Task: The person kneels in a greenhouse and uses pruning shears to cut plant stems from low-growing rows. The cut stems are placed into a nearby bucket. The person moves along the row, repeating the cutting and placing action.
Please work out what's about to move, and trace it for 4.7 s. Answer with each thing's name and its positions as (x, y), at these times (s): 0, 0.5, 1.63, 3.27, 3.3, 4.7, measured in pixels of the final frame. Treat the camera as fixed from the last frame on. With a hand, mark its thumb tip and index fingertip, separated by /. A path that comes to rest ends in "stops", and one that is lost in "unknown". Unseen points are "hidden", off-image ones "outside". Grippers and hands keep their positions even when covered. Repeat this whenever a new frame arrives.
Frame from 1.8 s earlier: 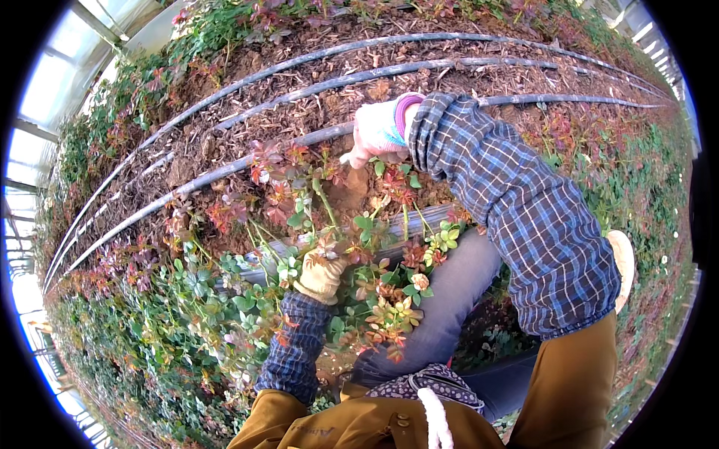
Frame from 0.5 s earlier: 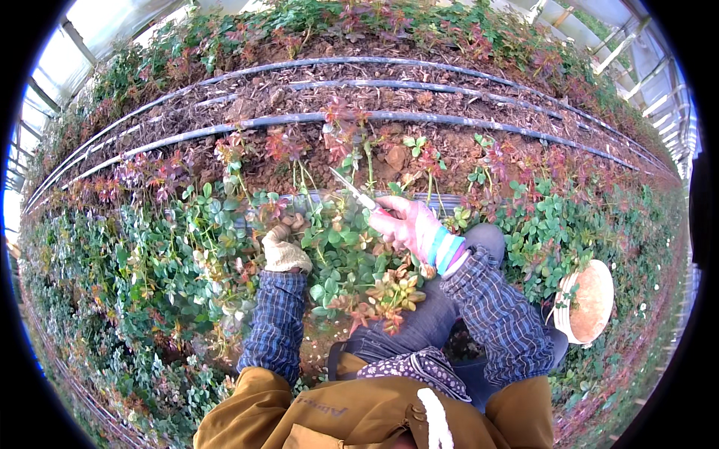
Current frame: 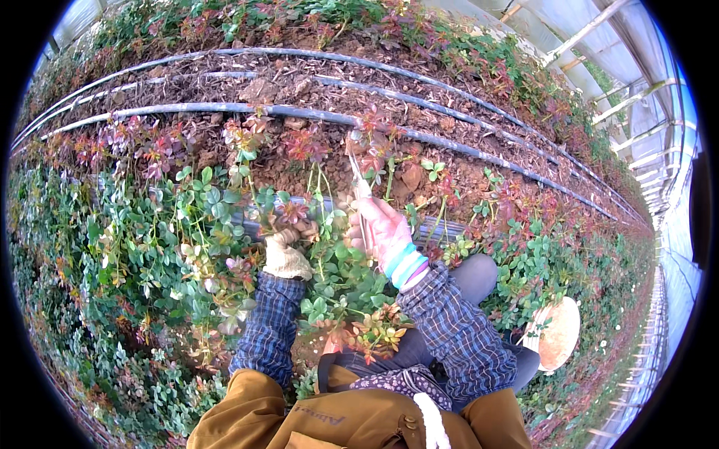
red-handled pruning shears: (363, 196) (381, 198) (364, 186) (508, 247) (507, 246) (483, 248)
bunch of cut rose shoots: (290, 224) (291, 231) (310, 107) (427, 219) (436, 216) (446, 236)
left hand: (289, 233)/(288, 216) (300, 237)/(296, 216) (325, 133)/(324, 127) (428, 230)/(426, 225) (440, 222)/(440, 221) (454, 266)/(449, 257)
right hand: (361, 199)/(355, 199) (390, 205)/(377, 211) (350, 191)/(352, 201) (504, 254)/(491, 258) (504, 253)/(490, 258) (477, 257)/(480, 260)

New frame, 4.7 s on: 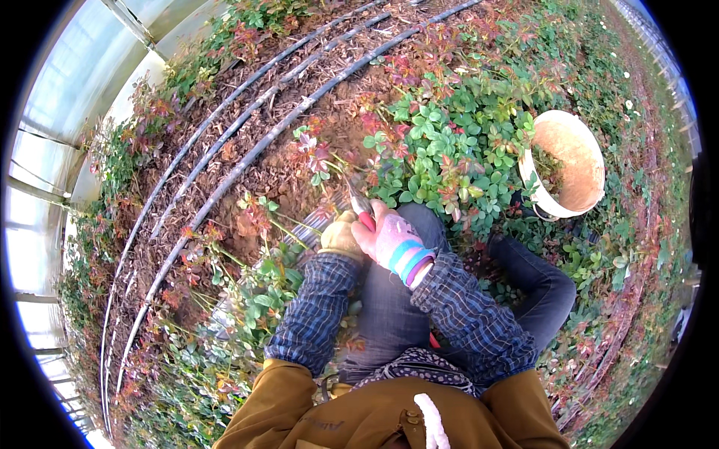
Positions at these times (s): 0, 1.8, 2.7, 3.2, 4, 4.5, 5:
red-handled pruning shears: (359, 203) (395, 172) (365, 175) (352, 176) (356, 173) (350, 168) (375, 155)
bunch of cut rose shoots: (340, 211) (354, 180) hidden hidden hidden hidden hidden
left hand: (374, 226)/(366, 219) (366, 186)/(365, 177) (380, 164)/(371, 179) (359, 158)/(348, 172) (356, 199)/(368, 190) (360, 196)/(365, 191) (380, 191)/(381, 181)
right hand: (355, 223)/(374, 210) (393, 189)/(389, 186) (373, 188)/(379, 183) (364, 192)/(366, 173) (367, 181)/(370, 187) (359, 178)/(362, 182) (393, 155)/(370, 166)

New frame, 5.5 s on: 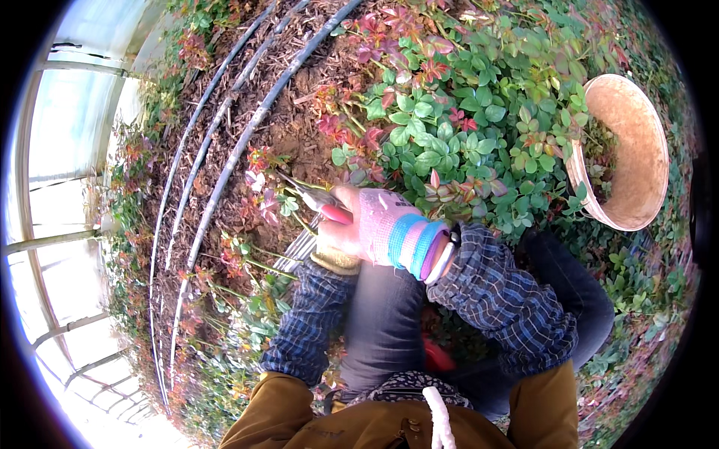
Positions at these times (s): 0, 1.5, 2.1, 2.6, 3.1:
red-handled pruning shears: (320, 200) (302, 198) (297, 196) (337, 159) (407, 167)
bunch of cut rose shoots: hidden hidden hidden (181, 208) (250, 147)
left hand: (331, 196)/(340, 192) (334, 189)/(340, 182) (334, 190)/(340, 181) (205, 190)/(207, 176) (258, 160)/(260, 154)
right hand: (324, 227)/(345, 213) (306, 216)/(321, 228) (299, 212)/(321, 201) (346, 189)/(362, 177) (413, 192)/(415, 184)

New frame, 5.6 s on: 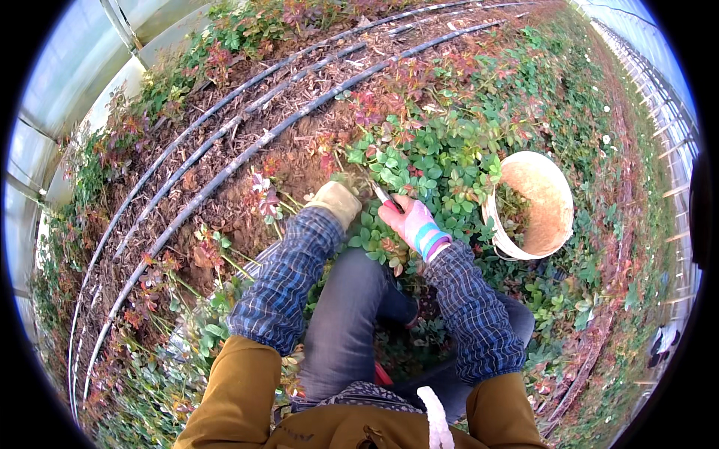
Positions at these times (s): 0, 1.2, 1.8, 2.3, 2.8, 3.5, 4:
red-handled pruning shears: (383, 196) (400, 206) (425, 201) (421, 172) (421, 260) (378, 186) (374, 190)
bunch of cut rose shoots: (352, 183) (341, 200) (379, 199) (361, 207) (350, 208) (370, 212) (359, 212)
left hand: (352, 206)/(352, 201) (333, 190)/(338, 188) (391, 211)/(394, 200) (368, 207)/(372, 199) (355, 204)/(356, 193) (361, 221)/(369, 209) (346, 221)/(354, 207)
right hand: (379, 213)/(389, 205) (397, 219)/(393, 214) (419, 223)/(426, 197) (418, 187)/(418, 181) (431, 285)/(436, 248) (382, 205)/(395, 174) (375, 213)/(391, 183)

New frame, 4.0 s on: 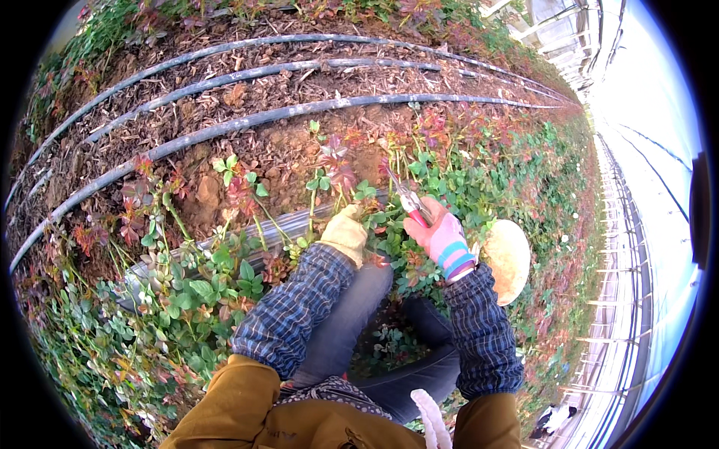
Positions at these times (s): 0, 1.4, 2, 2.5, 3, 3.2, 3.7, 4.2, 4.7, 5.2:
red-handled pruning shears: (410, 202) (410, 183) (411, 191) (414, 250) (416, 188) (413, 174) (388, 185) (380, 180) (380, 181) (376, 171)
bunch of cut rose shoots: (366, 210) (344, 209) (345, 207) (372, 203) (355, 204) (353, 205) (348, 198) (349, 197) (347, 198) (349, 213)
left hand: (351, 213)/(363, 203) (349, 213)/(350, 206) (355, 218)/(357, 204) (385, 212)/(381, 191) (341, 202)/(356, 196) (339, 202)/(354, 198) (343, 202)/(360, 195) (360, 211)/(366, 198) (350, 208)/(358, 197) (352, 210)/(358, 197)
right hand: (407, 223)/(423, 202) (414, 199)/(409, 191) (413, 207)/(421, 191) (420, 272)/(425, 240) (413, 209)/(430, 192) (410, 193)/(428, 176) (402, 167)/(379, 187) (389, 164)/(374, 176) (390, 159)/(373, 175) (396, 149)/(374, 159)

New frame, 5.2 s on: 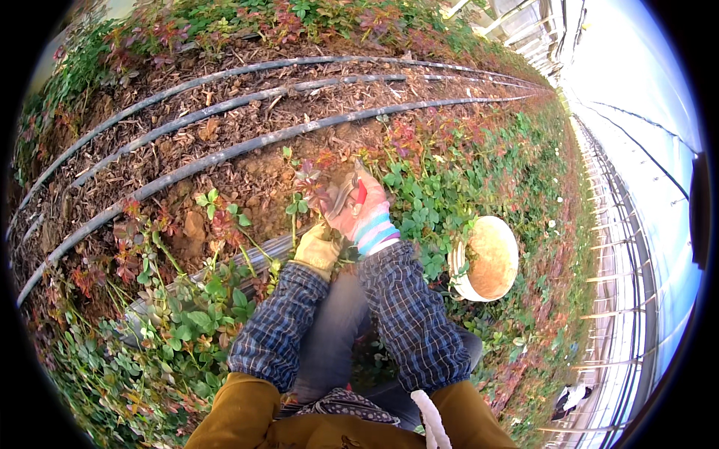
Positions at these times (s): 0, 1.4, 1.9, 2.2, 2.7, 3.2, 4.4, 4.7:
red-handled pruning shears: (351, 187) (383, 196) (382, 187) (374, 185) (376, 187) (403, 201) (396, 170) (400, 173)
bunch of cut rose shoots: (331, 230) (308, 228) (308, 229) (298, 230) (311, 226) (315, 226) (332, 228) (333, 229)
left hand: (334, 228)/(338, 214) (308, 223)/(316, 216) (295, 223)/(317, 219) (293, 227)/(304, 220) (318, 225)/(319, 213) (305, 224)/(318, 216) (317, 224)/(332, 215) (319, 227)/(332, 217)
right hand: (367, 164)/(348, 177) (385, 212)/(389, 202) (386, 201)/(389, 196) (377, 199)/(376, 199) (385, 186)/(367, 192) (411, 209)/(399, 209) (406, 182)/(409, 175) (409, 187)/(413, 175)

